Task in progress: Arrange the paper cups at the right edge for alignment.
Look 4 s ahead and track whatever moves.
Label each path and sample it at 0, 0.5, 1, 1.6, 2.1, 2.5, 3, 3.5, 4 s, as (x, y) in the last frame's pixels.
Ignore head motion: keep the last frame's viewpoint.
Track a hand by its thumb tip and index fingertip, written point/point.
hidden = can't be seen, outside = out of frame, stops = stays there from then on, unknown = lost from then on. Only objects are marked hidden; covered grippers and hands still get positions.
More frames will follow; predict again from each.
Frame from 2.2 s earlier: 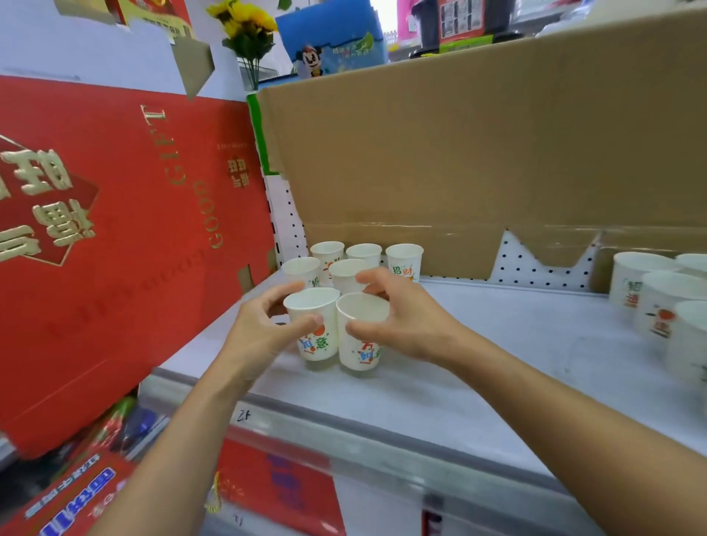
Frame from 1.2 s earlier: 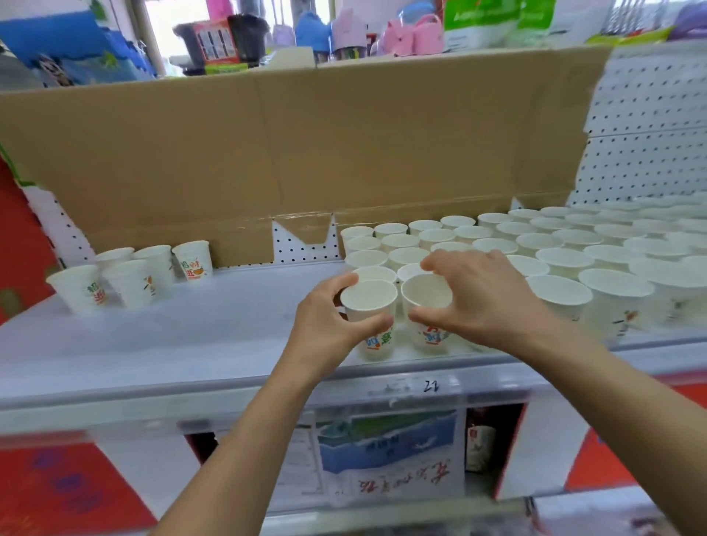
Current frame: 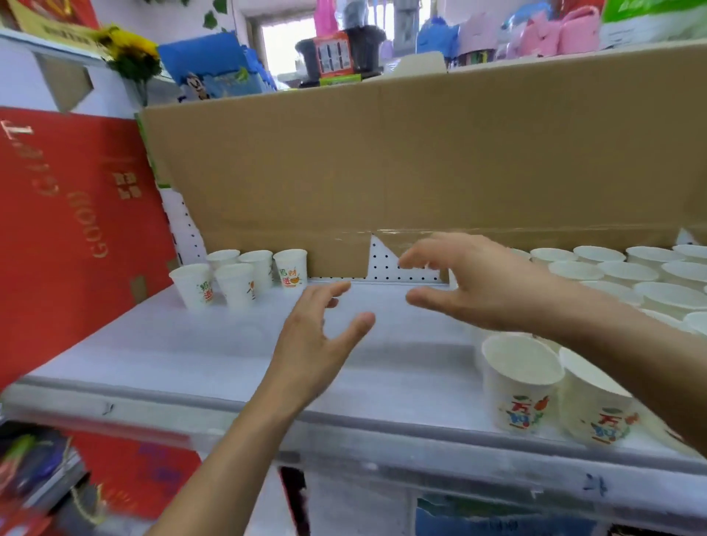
white paper cup with green and red characters: (193, 285) (193, 285) (193, 285) (193, 285) (193, 285) (193, 285) (193, 285) (189, 281) (243, 281)
white paper cup with orange print: (236, 284) (236, 284) (236, 284) (236, 284) (236, 284) (236, 284) (236, 284) (236, 286) (302, 274)
white paper cup with red characters: (257, 267) (257, 267) (270, 270) (365, 273) (381, 267) (387, 266) (381, 266) stops
white paper cup with green and red characters: (291, 269) (291, 269) (298, 274) (410, 273) (418, 268) (421, 267) (418, 260) stops
left hand: (374, 311)/(355, 279) (259, 245)/(252, 233) (272, 268)/(273, 250) (357, 275)/(369, 250) (374, 263)/(385, 246) (391, 265)/(387, 249) (329, 243)/(326, 225) (210, 268)/(186, 255) (256, 276)/(250, 250)
right hand: (402, 290)/(393, 260) (271, 251)/(289, 243) (274, 264)/(291, 248) (383, 253)/(407, 245) (401, 262)/(417, 246) (406, 258)/(421, 241) (322, 240)/(320, 225) (206, 279)/(220, 248) (275, 264)/(287, 238)

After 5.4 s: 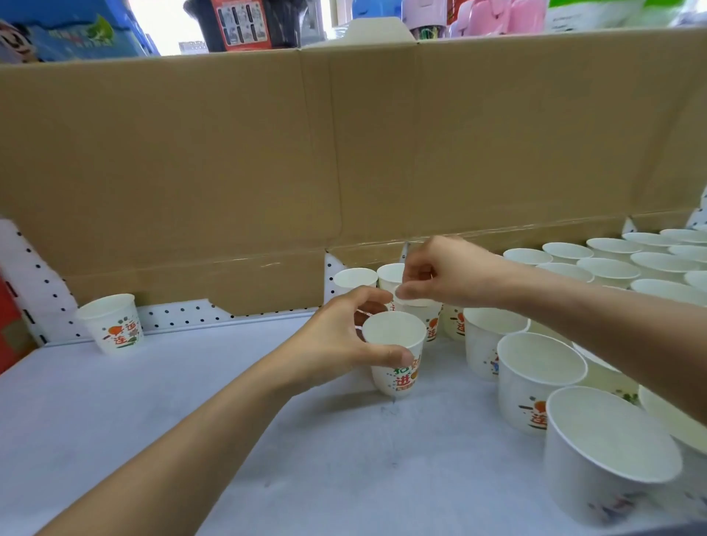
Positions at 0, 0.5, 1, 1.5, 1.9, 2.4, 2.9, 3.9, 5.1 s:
white paper cup with green and red characters: (395, 351) (428, 354) (435, 351) (442, 347) (442, 330) stops
white paper cup with red characters: (112, 324) (112, 324) (112, 324) (112, 324) (112, 324) (112, 324) (121, 311) (504, 483) (536, 487)
white paper cup with red characters: (356, 284) (356, 284) (358, 295) (347, 299) (432, 397) (477, 402) (476, 383) stops
left hand: (414, 360)/(398, 299) (434, 375)/(409, 310) (365, 292)/(336, 256) (366, 292)/(338, 265) (465, 410)/(418, 320) (510, 433)/(439, 342) (130, 309)/(113, 295) outside/(558, 489) outside/(502, 378)
right hand: (392, 291)/(409, 295) (437, 350)/(423, 324) (441, 354)/(448, 347) (434, 343)/(437, 340) (467, 331)/(454, 331) (464, 332)/(450, 340) (417, 317)/(404, 318) (565, 401)/(521, 384) outside/(649, 414)

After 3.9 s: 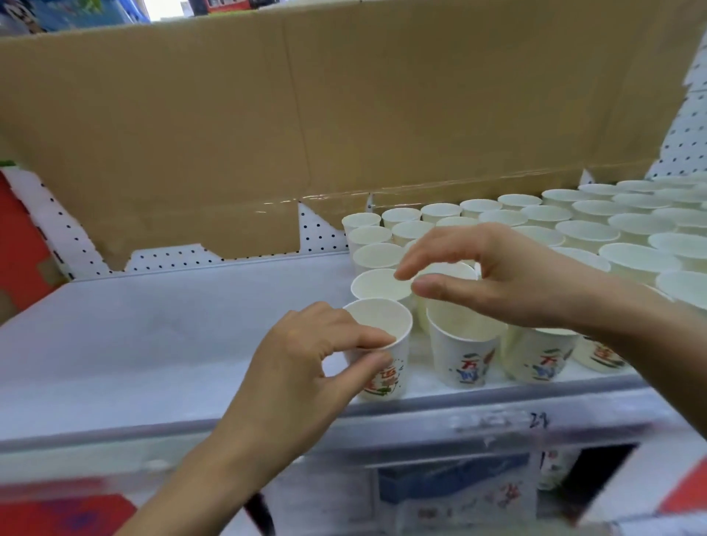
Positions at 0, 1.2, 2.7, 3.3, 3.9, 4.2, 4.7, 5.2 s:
white paper cup with colorful print: (541, 350) (541, 350) (551, 336) (547, 335) (533, 343) (533, 343) (545, 335) (542, 334)
white paper cup with red characters: (378, 346) (406, 354) (376, 335) (376, 335) (398, 349) (401, 348) (385, 339) (369, 330)
left hand: (392, 356)/(397, 337) (465, 372)/(369, 267) (492, 364)/(489, 326) (480, 346)/(477, 324) (414, 357)/(413, 335) (427, 364)/(419, 335) (478, 358)/(471, 317) (468, 356)/(471, 329)
right hand: (412, 283)/(395, 278) (507, 340)/(474, 293) (556, 351)/(528, 321) (550, 338)/(529, 325) (478, 348)/(465, 346) (477, 345)/(462, 347) (547, 336)/(532, 318) (541, 342)/(524, 329)

